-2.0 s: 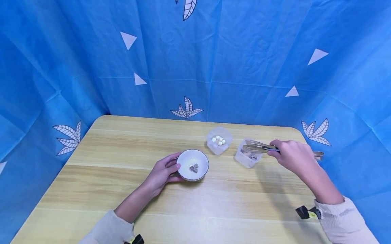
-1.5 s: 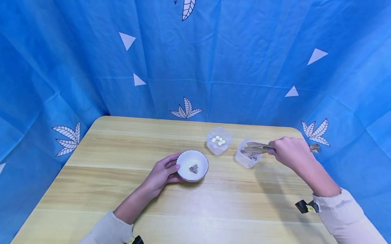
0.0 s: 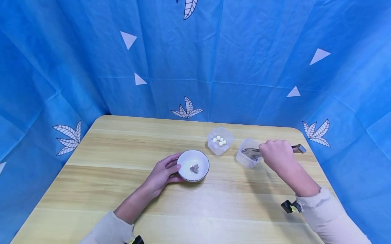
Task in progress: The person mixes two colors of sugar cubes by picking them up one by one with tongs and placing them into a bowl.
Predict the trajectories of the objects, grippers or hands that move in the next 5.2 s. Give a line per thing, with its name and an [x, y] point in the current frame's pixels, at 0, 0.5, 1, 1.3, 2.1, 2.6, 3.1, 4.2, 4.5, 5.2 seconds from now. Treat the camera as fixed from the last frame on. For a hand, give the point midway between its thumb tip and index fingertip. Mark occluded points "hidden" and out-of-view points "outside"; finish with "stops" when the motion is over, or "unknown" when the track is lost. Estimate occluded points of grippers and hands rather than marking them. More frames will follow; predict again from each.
metal tongs: [271, 150] [272, 152] [274, 155] [275, 156] [275, 159] [270, 162] [260, 162] [233, 166] stops
brown sugar cube: hidden hidden hidden hidden hidden hidden hidden [204, 157] [203, 159] [199, 169]
right hand: [268, 152] [267, 153] [266, 157] [266, 156] [265, 155] [260, 159] [251, 160] [224, 166] stops

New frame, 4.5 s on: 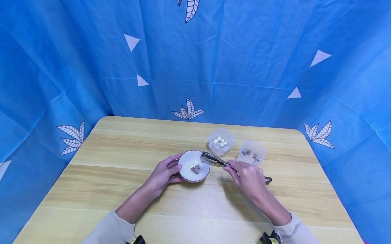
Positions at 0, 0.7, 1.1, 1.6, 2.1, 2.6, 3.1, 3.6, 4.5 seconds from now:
metal tongs: [233, 167] [235, 167] [246, 162] [267, 158] [278, 159] [277, 155] [275, 152] [270, 149] [265, 143]
brown sugar cube: [203, 159] [200, 170] stops
right hand: [224, 168] [226, 167] [236, 160] [256, 155] [267, 156] [267, 153] [265, 153] [265, 151] [258, 149]

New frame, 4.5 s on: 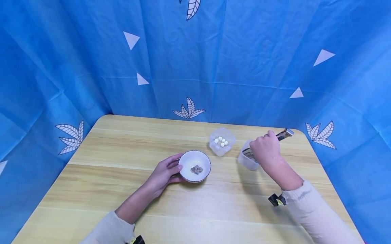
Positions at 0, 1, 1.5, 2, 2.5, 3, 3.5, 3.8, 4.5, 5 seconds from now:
metal tongs: [267, 143] [277, 157] [280, 159] [280, 160] [273, 159] [259, 159] [244, 161] [238, 163] [232, 165] [233, 164]
brown sugar cube: hidden hidden hidden [248, 147] [242, 145] [228, 148] [213, 151] [208, 156] [202, 158] [198, 164]
right hand: [260, 149] [276, 157] [270, 156] [270, 156] [263, 156] [250, 158] [234, 161] [229, 165] [223, 164] [223, 165]

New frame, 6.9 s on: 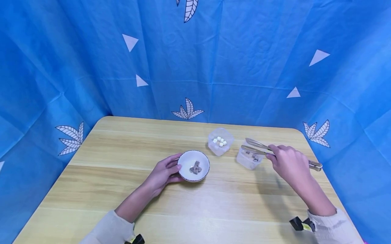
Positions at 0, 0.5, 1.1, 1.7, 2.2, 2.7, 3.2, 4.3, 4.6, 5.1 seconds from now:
metal tongs: [278, 155] [279, 154] [271, 151] [264, 148] [265, 147] [265, 143] [266, 143] [274, 154] [278, 156] [281, 159]
right hand: [267, 151] [268, 153] [266, 154] [256, 150] [257, 148] [258, 145] [259, 146] [265, 152] [267, 154] [270, 157]

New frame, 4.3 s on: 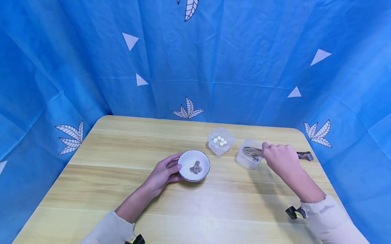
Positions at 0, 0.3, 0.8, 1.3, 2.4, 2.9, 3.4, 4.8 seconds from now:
metal tongs: [275, 154] [279, 156] [281, 159] [281, 159] [263, 160] [247, 164] [239, 170] [233, 168]
brown sugar cube: hidden [249, 150] [250, 147] [250, 143] [233, 144] [217, 152] [210, 158] [202, 168]
right hand: [265, 152] [267, 154] [271, 157] [271, 155] [253, 157] [236, 162] [230, 169] [223, 167]

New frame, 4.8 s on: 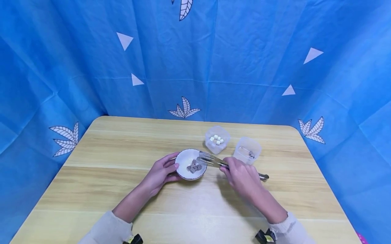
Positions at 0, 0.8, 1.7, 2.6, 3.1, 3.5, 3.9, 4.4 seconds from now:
metal tongs: [229, 166] [252, 148] [272, 136] [268, 135] [269, 137] [267, 138] [264, 140] [263, 142]
right hand: [220, 166] [242, 148] [263, 138] [261, 143] [261, 145] [260, 145] stops

